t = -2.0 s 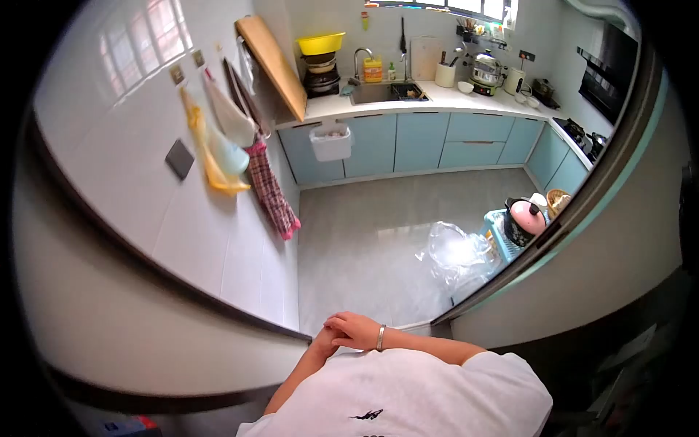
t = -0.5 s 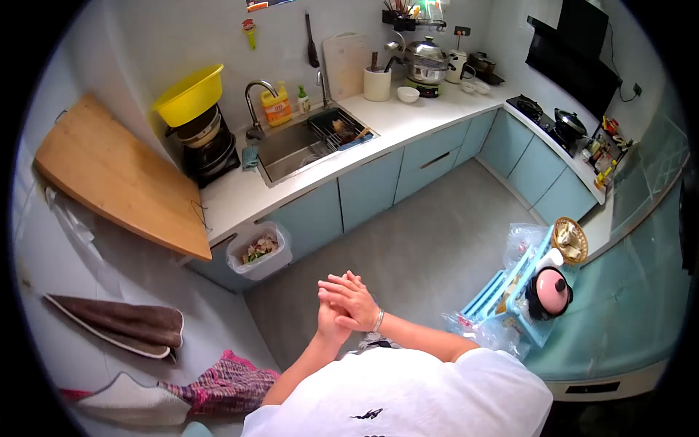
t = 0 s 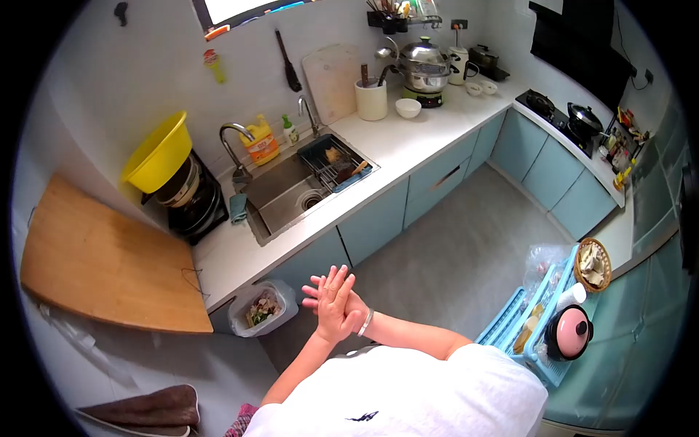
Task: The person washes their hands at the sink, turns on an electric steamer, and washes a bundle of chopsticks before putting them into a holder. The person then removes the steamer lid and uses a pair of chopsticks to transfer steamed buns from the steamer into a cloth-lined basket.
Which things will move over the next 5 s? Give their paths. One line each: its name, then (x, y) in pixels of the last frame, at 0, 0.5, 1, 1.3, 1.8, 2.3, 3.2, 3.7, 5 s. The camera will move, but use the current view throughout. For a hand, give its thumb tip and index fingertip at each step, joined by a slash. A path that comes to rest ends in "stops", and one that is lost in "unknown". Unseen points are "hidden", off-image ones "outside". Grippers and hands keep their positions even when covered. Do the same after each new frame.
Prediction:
left hand: (360, 308)/(353, 276) (341, 247)/(340, 242) (275, 205)/(268, 199) (252, 184)/(239, 180) (244, 179)/(230, 173) (253, 159)/(243, 164) (261, 155)/(268, 153) (262, 166)/(265, 164) (262, 162)/(262, 158)
right hand: (342, 276)/(317, 276) (375, 225)/(347, 231) (334, 177)/(316, 189) (296, 151)/(285, 165) (273, 136)/(266, 152) (264, 137)/(259, 152) (265, 158)/(264, 154) (263, 158)/(258, 156) (265, 161)/(261, 169)

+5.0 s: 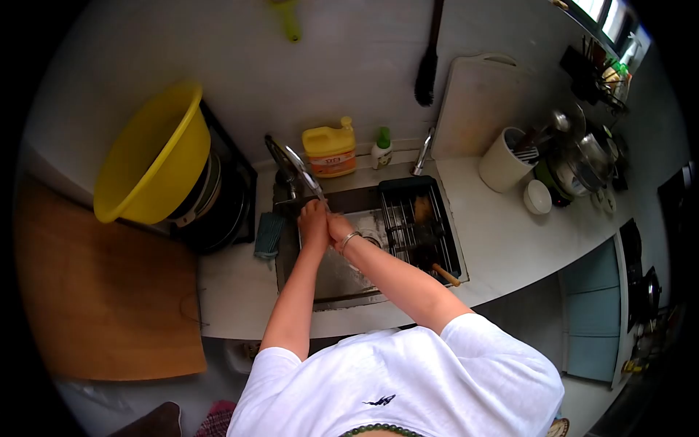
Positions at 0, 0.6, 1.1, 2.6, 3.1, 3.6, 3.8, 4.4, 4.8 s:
left hand: (320, 214)/(322, 204) (320, 208)/(329, 206) (322, 205)/(330, 210) (336, 238)/(349, 235) (327, 247)/(330, 263) (334, 274)/(348, 249) (269, 296)/(312, 248) (394, 302)/(371, 311) (370, 297)/(369, 283)
right hand: (326, 207)/(316, 214) (318, 217)/(316, 206) (320, 226)/(321, 216) (347, 243)/(339, 244) (338, 287)/(334, 268) (347, 283)/(339, 259) (358, 299)/(333, 279) (446, 291)/(440, 298) (436, 306)/(437, 295)

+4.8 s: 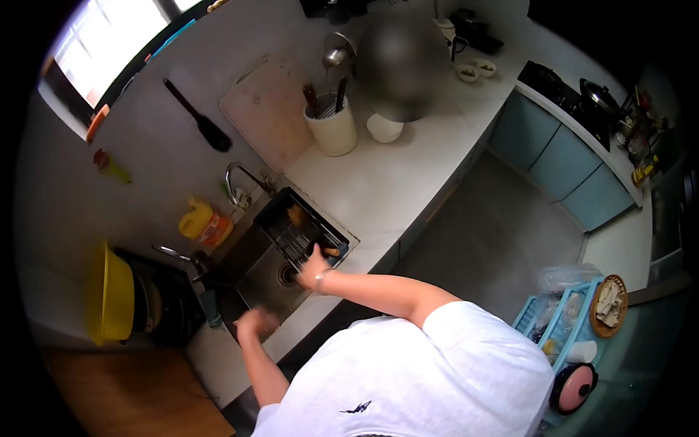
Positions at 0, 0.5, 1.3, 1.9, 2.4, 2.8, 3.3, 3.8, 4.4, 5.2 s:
small white bowl: (384, 128) (384, 128) (384, 128) (384, 128) (382, 128) (380, 130) (367, 144) stops
left hand: (267, 307)/(264, 297) (331, 275)/(321, 264) (440, 175)/(435, 167) (442, 138)/(434, 133) (396, 136)/(398, 142) (387, 140)/(385, 140) (377, 153)/(375, 154) (402, 127)/(397, 126) (409, 120)/(395, 116) (410, 116)/(394, 113)
right hand: (305, 284)/(304, 275) (465, 269)/(467, 262) (511, 234)/(513, 228) (507, 171)/(505, 166) (522, 144)/(518, 139) (520, 144)/(516, 140) unknown

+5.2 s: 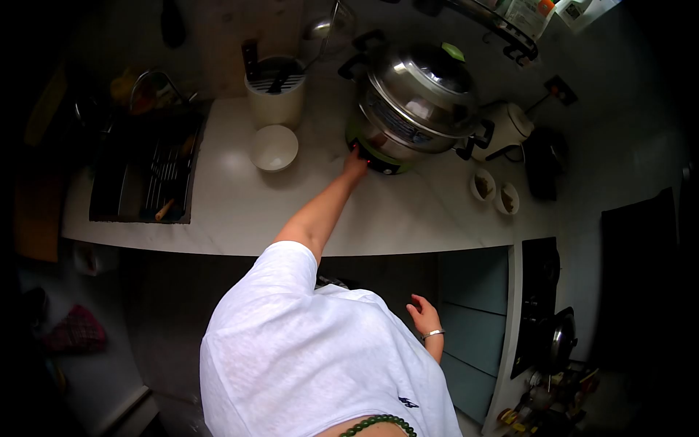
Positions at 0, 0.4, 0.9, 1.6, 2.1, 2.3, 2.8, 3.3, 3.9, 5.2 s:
left hand: (365, 162)/(358, 142) (366, 174)/(358, 157) (379, 179)/(369, 161) (324, 211)/(328, 200) (278, 226)/(280, 218) (306, 226)/(309, 219) (323, 232)/(324, 225) (348, 214)/(347, 207) (386, 178)/(370, 161) (352, 213)/(341, 219)
right hand: (407, 306)/(413, 296) (404, 305)/(410, 295) (406, 318)/(413, 309) (385, 180)/(391, 182) (385, 170)/(379, 173) (383, 170)/(376, 173) (378, 167)/(372, 174) (393, 165)/(384, 168) (474, 252)/(462, 253) (410, 246)/(417, 251)

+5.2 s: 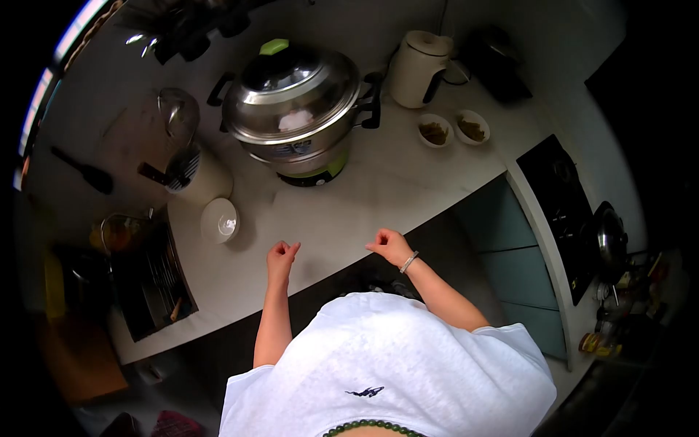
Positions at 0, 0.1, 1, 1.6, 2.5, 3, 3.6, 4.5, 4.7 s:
cloth-lined wicker basket: hidden hidden hidden outside outside outside (402, 220) (381, 200) (381, 200)
left hand: (297, 245)/(289, 255) (295, 248)/(285, 259) (348, 249)/(329, 235) (396, 306)/(382, 303) outside outside/(387, 436) (404, 261)/(415, 264) (332, 280)/(332, 273) (285, 317)/(286, 311)
right hand: (368, 245)/(378, 245) (361, 252)/(374, 248) (416, 228)/(403, 214) (419, 261)/(405, 258) (405, 398)/(394, 399) (409, 356)/(395, 352) (435, 222)/(427, 221) (389, 226)/(376, 223) (260, 186)/(242, 162)

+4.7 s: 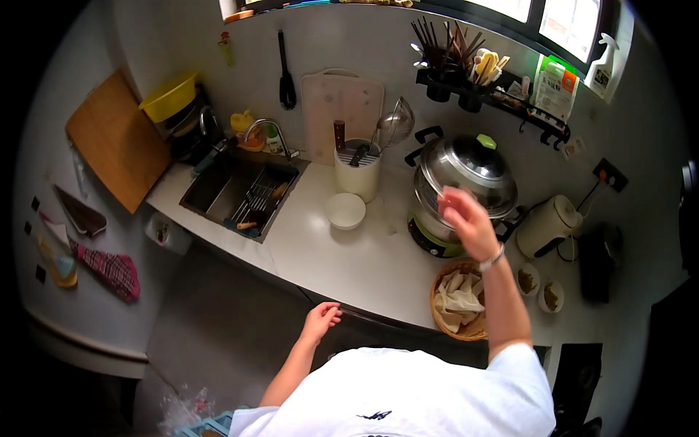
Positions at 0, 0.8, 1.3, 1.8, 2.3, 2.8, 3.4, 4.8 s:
bundle of dark chopsticks: (440, 47) (440, 47) (440, 47) (441, 29) (444, 32) outside (284, 149) (331, 129)
left hand: (335, 308)/(338, 305) (292, 262)/(296, 261) (295, 242)/(300, 242) (282, 218)/(287, 220) (288, 215)/(293, 217) (299, 142)/(298, 124) (285, 145)/(283, 157) (330, 133)/(341, 131)
right hand: (447, 212)/(445, 191) (416, 31)/(449, 19) (408, 21)/(439, 8) (416, 25)/(449, 17) outside/(428, 7) outside (393, 35)/(399, 32) (298, 79)/(315, 77)

